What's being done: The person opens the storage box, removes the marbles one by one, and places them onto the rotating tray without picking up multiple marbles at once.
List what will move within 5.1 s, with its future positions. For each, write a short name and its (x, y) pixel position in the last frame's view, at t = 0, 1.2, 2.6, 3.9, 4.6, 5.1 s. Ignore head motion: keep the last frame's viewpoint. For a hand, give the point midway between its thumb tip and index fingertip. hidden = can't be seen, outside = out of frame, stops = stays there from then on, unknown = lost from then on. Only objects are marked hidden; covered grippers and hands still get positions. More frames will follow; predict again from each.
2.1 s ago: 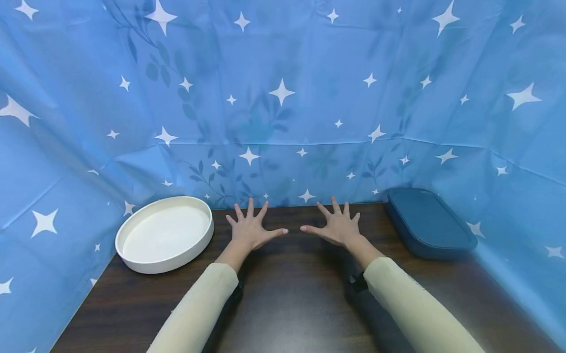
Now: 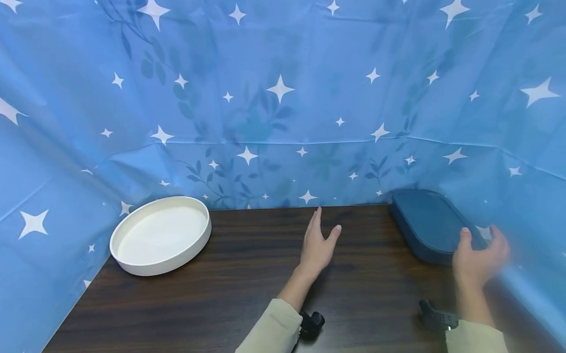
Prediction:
dark blue storage box: (430, 236) (421, 235) (373, 237) (327, 237) (301, 237) (299, 234)
dark blue box lid: (433, 221) (425, 222) (377, 223) (328, 223) (303, 224) (300, 223)
left hand: (333, 215) (369, 233) (358, 239) (307, 241) (281, 242) (280, 237)
right hand: (488, 227) (472, 245) (420, 242) (362, 239) (335, 237) (312, 241)

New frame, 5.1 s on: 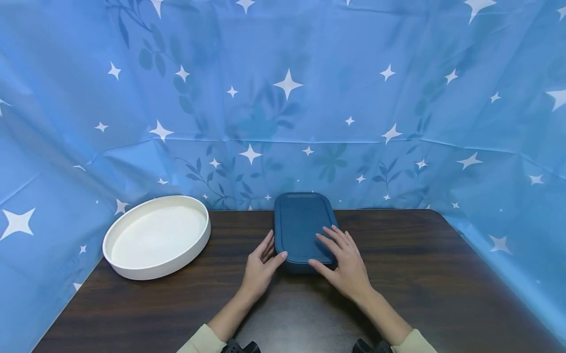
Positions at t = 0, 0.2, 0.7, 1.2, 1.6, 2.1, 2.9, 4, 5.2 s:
dark blue box lid: (306, 227) (306, 227) (306, 227) (306, 227) (308, 227) (308, 224) (335, 204) (353, 217) (363, 229)
right hand: (319, 248) (308, 254) (305, 260) (305, 262) (306, 260) (308, 257) (356, 230) (386, 231) (399, 233)

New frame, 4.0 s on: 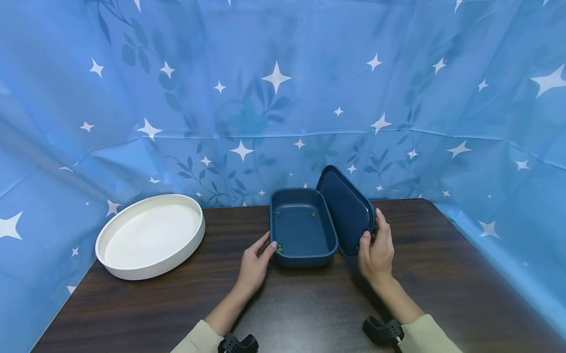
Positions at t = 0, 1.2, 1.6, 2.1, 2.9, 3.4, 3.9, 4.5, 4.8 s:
dark blue box lid: (346, 210) (356, 222) (358, 225) (356, 230) (355, 230) (361, 228) stops
left hand: (278, 237) (276, 237) (277, 239) (277, 238) (276, 237) (273, 234) (236, 218) (159, 213) (116, 229)
right hand: (378, 222) (391, 224) (391, 229) (385, 238) (386, 238) (362, 219) (340, 217) (339, 226) (337, 227)

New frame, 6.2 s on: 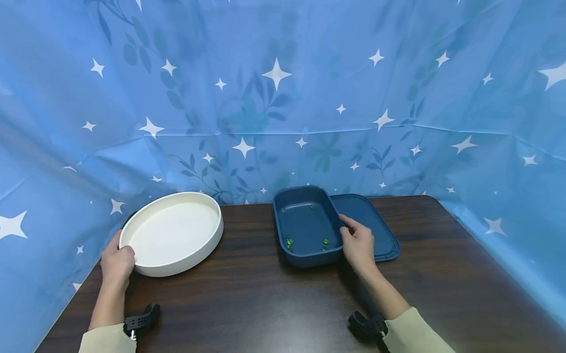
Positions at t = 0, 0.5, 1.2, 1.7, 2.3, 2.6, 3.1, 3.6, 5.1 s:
round white tray: (171, 232) (189, 231) (212, 231) (219, 230) (226, 228) stops
left hand: (122, 241) (142, 236) (167, 231) (176, 230) (186, 231) stops
right hand: (347, 221) (347, 221) (347, 220) (346, 222) (345, 223) (345, 223) (344, 225) (343, 220) (293, 210)

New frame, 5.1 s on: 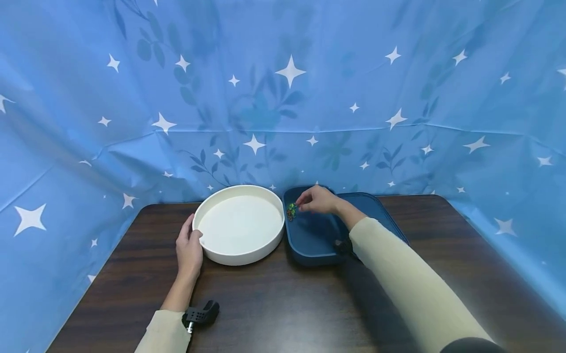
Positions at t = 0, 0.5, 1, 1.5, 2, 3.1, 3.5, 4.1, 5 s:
green glass marble: hidden hidden hidden (290, 208) (293, 206) (238, 213) (228, 224) (230, 231) (231, 235)
right hand: (302, 208) (300, 209) (299, 213) (299, 212) (300, 207) (246, 213) (236, 224) (237, 230) (275, 200)

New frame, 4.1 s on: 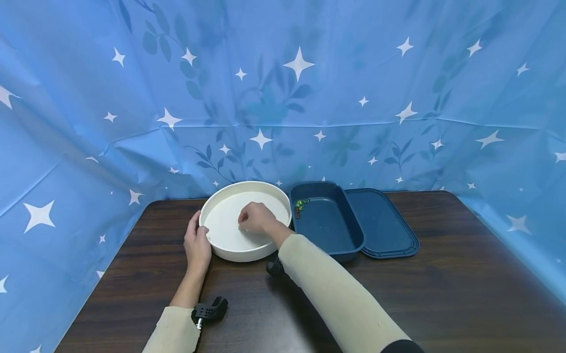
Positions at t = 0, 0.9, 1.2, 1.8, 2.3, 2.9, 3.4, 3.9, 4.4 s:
small glass marble: hidden hidden hidden hidden hidden (297, 211) (298, 207) (290, 194) (259, 204)
right hand: (243, 226) (282, 197) (300, 199) (302, 209) (301, 213) (302, 212) (302, 207) (293, 194) (262, 205)

